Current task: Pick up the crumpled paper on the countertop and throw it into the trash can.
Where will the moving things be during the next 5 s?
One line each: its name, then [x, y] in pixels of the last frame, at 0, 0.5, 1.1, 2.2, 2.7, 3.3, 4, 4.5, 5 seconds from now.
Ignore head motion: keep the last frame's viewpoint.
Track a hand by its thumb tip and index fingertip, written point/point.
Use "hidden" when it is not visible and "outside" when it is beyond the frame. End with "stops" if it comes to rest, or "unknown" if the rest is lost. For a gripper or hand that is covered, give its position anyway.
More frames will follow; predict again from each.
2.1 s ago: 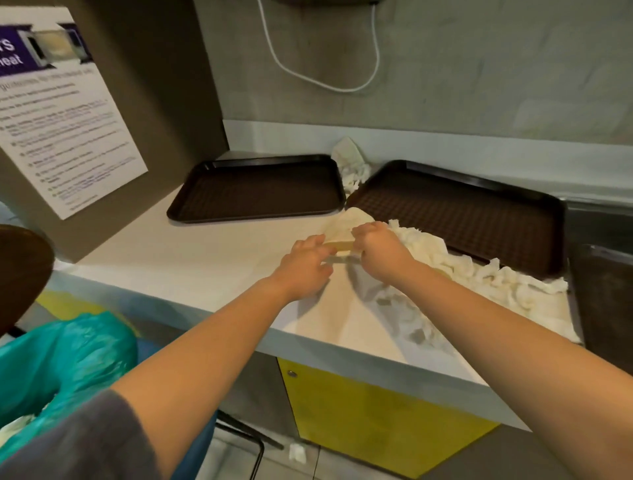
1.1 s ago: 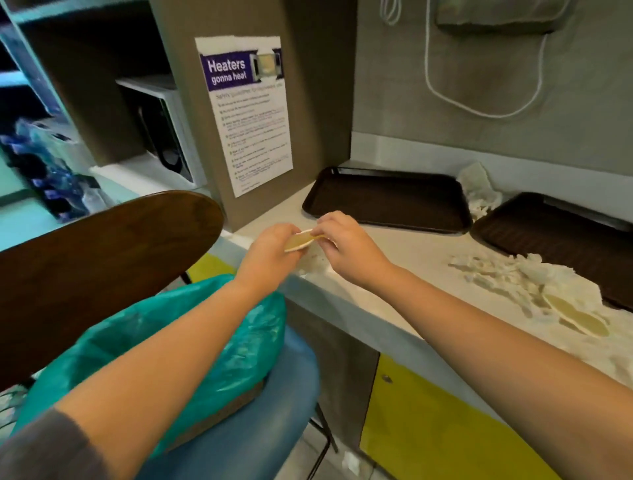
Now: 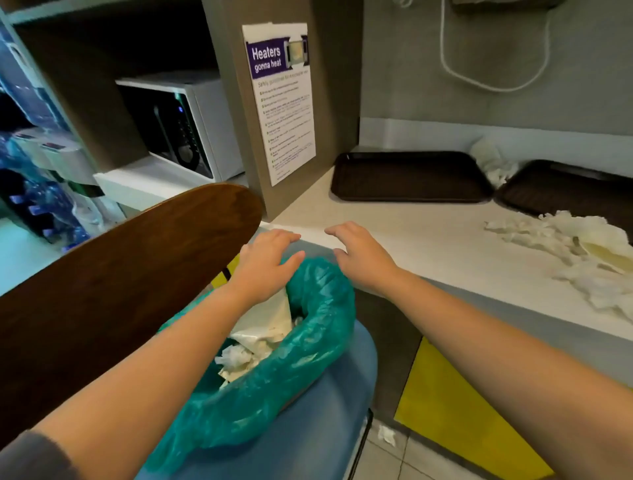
crumpled white tissue: [519, 233] [519, 233] [513, 230] [440, 222] [339, 251] [261, 294] [253, 349] hidden hidden
left hand: [302, 249]/[300, 233] [424, 233]/[425, 218] [535, 234]/[516, 219] [429, 205]/[425, 196] [317, 239]/[317, 234] [236, 348]/[246, 347] [270, 271]/[283, 262] [405, 246]/[417, 232] [516, 233]/[516, 221]
right hand: [335, 247]/[325, 228] [459, 228]/[447, 211] [524, 230]/[520, 219] [466, 197]/[451, 193] [356, 211]/[340, 205] [257, 263]/[249, 257] [301, 261]/[293, 254] [441, 242]/[429, 225] [546, 231]/[536, 212]

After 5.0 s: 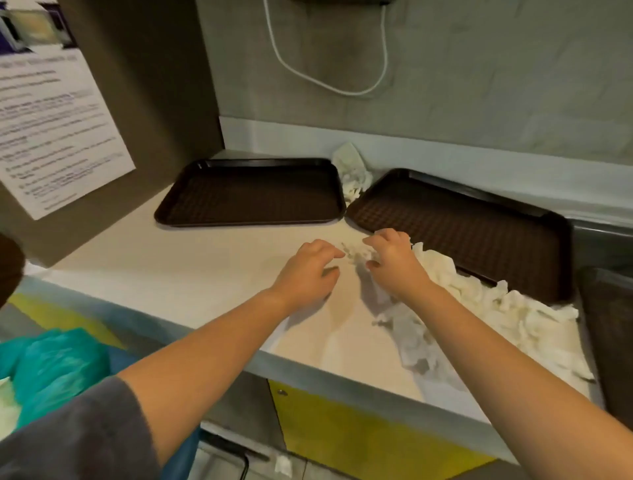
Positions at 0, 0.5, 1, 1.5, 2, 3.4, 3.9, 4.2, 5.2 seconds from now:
crumpled white tissue: [362, 254] [380, 255] [319, 246] [134, 282] outside hidden hidden hidden hidden
left hand: [338, 267]/[343, 251] [364, 256]/[365, 251] [300, 245]/[306, 244] [111, 282]/[123, 275] outside [316, 219]/[324, 204] [344, 194]/[346, 181] [354, 192]/[354, 181] [333, 176]/[333, 176]
right hand: [371, 261]/[365, 239] [395, 257]/[384, 252] [342, 247]/[333, 241] [169, 272]/[158, 265] outside [352, 221]/[353, 204] [368, 196]/[367, 185] [362, 181]/[358, 173] [361, 173]/[354, 173]

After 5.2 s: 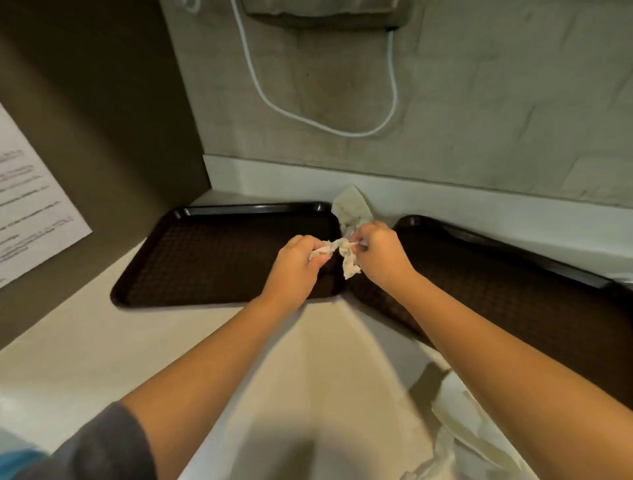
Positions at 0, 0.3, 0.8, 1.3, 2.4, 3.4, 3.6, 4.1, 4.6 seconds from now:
crumpled white tissue: [342, 252] [245, 311] outside outside hidden hidden hidden hidden hidden
small white tissue scrap: [356, 230] [356, 230] [356, 230] [356, 230] [356, 230] [354, 237] [344, 234] [237, 281] outside
left hand: [325, 251]/[326, 249] [223, 321]/[226, 304] outside outside [257, 274]/[261, 256] [352, 233]/[351, 237] [338, 231]/[340, 225] [228, 281]/[234, 276] outside
right hand: [362, 244]/[354, 242] [265, 292]/[257, 291] outside outside [301, 263]/[296, 240] [363, 235]/[358, 236] [359, 228]/[353, 227] [263, 267]/[254, 264] outside

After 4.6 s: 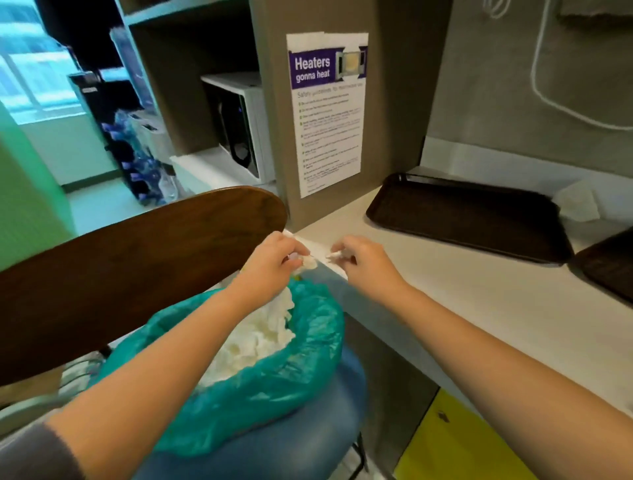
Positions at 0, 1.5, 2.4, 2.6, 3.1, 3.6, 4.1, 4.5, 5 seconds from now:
crushed white paper cup: [577, 202] [577, 202] [577, 202] [588, 194] [618, 206] [628, 203] [583, 194] [536, 214] [552, 285]
left hand: [299, 255]/[309, 253] [394, 240]/[396, 229] [510, 207]/[517, 196] [514, 207]/[522, 197] [525, 204]/[533, 193] [535, 206]/[544, 195] [537, 198]/[545, 184] [565, 229]/[557, 179] [567, 310]/[567, 255]
right hand: [343, 258]/[334, 250] [428, 242]/[416, 226] [552, 203]/[556, 197] [570, 202]/[566, 199] [580, 212]/[571, 195] [590, 221]/[577, 197] [593, 179]/[599, 171] [551, 202]/[564, 194] [622, 289]/outside

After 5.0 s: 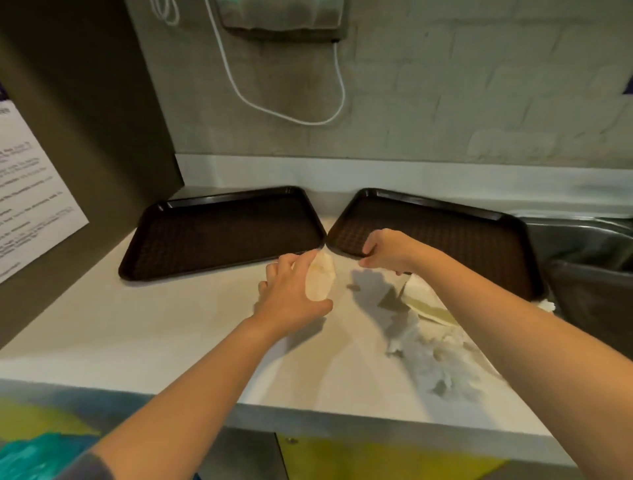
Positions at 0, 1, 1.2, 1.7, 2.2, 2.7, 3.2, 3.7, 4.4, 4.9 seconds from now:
crushed white paper cup: [318, 276] [345, 297] [348, 292] [269, 275] outside outside hidden hidden hidden hidden
flattened paper cup: [427, 299] [435, 313] [431, 316] [321, 251] outside outside outside stops
left hand: [331, 298]/[315, 248] [362, 324]/[345, 269] [366, 323]/[347, 266] [286, 306]/[256, 240] outside outside outside [217, 321]/[211, 302] [393, 324]/[395, 296] [349, 319]/[354, 305]
right hand: [356, 261]/[363, 253] [440, 301]/[446, 292] [442, 304]/[440, 293] [333, 232]/[339, 216] [12, 387]/[6, 365] outside outside [249, 303]/[231, 282] [421, 370]/[409, 342] [399, 314]/[387, 302]

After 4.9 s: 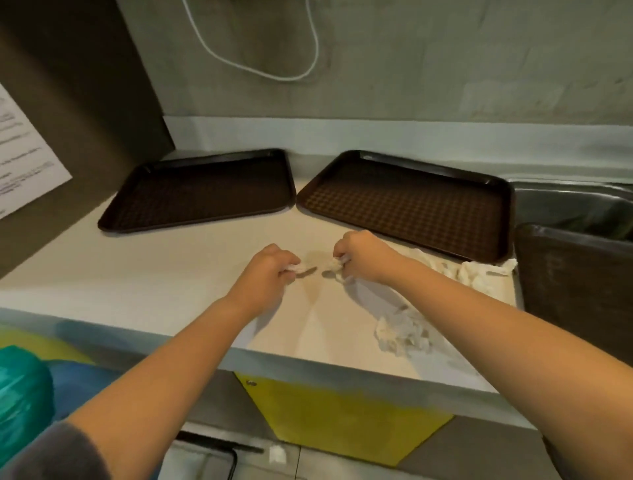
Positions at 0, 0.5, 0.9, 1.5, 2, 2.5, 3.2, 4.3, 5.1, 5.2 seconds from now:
crumpled white tissue: [321, 267] [158, 310] outside hidden hidden hidden hidden hidden hidden hidden
small white tissue scrap: hidden hidden hidden hidden [388, 314] [388, 314] [369, 298] outside hidden hidden
left hand: [291, 270]/[299, 258] [143, 311]/[151, 294] outside outside [156, 346]/[171, 325] [392, 345]/[388, 315] [347, 310]/[353, 309] outside [25, 354]/[42, 336] [74, 331]/[93, 315]
right hand: [342, 267]/[333, 257] [196, 296]/[188, 292] outside outside [210, 325]/[205, 300] [412, 269]/[401, 252] [393, 274]/[382, 270] outside [93, 320]/[99, 302] [145, 306]/[148, 288]

